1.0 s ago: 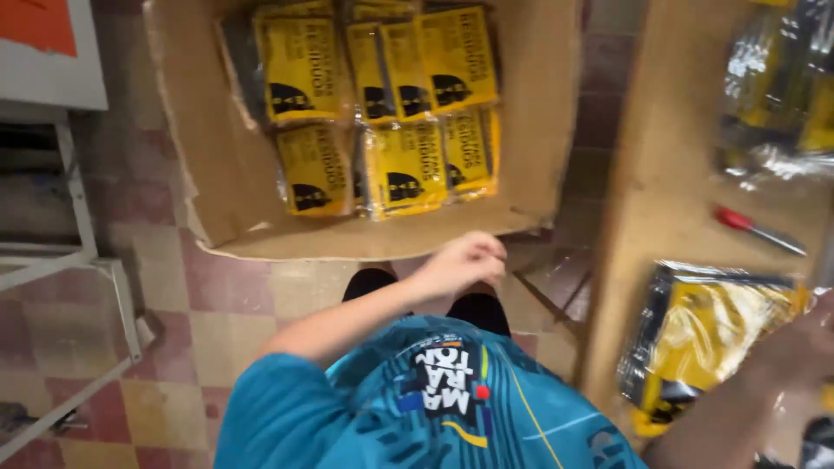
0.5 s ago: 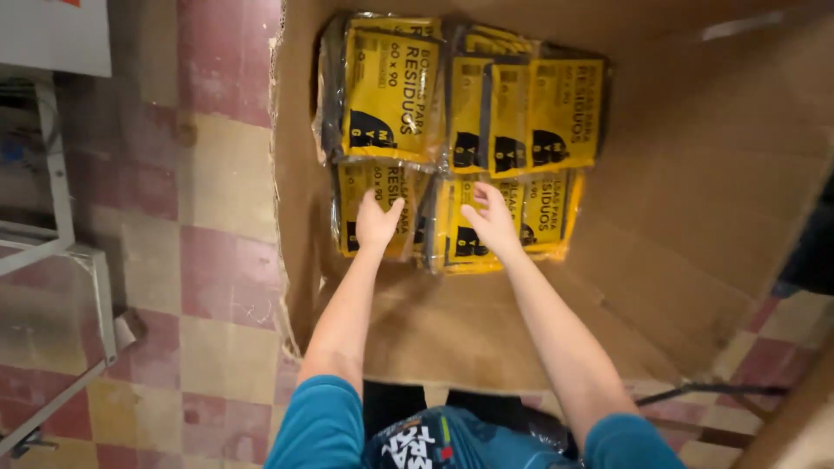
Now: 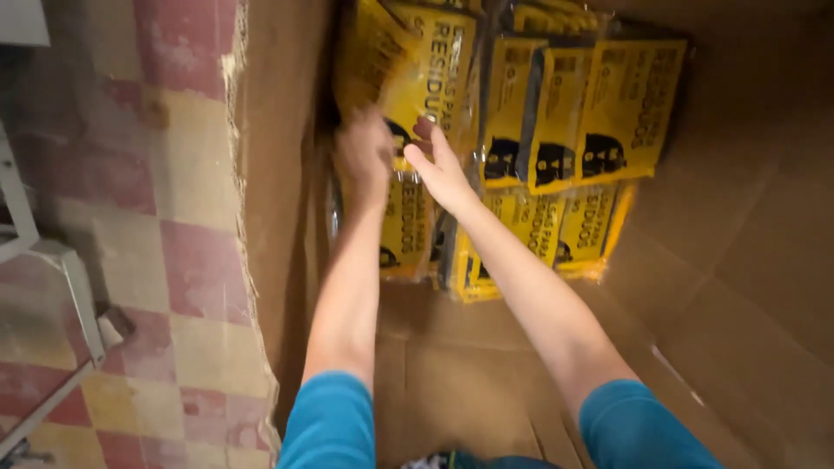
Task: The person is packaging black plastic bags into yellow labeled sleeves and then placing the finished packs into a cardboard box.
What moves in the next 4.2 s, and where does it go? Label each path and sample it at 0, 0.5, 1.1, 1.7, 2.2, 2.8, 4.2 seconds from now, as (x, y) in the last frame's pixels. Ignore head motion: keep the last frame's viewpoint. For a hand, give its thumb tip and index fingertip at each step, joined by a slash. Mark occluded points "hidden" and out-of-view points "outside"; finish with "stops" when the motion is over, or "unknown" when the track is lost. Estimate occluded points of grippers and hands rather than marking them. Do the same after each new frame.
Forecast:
stack of yellow trash bag packs: (414, 81) (427, 80) (401, 136) (404, 159) (432, 235) outside outside
left hand: (379, 127)/(377, 131) (402, 67)/(336, 45) (398, 147)/(374, 145) (378, 165)/(366, 165) (426, 230)/(395, 210) unknown
right hand: (403, 137)/(418, 119) (451, 78)/(485, 55) (415, 137)/(442, 102) (422, 139)/(436, 122) (460, 235)/(470, 218) unknown

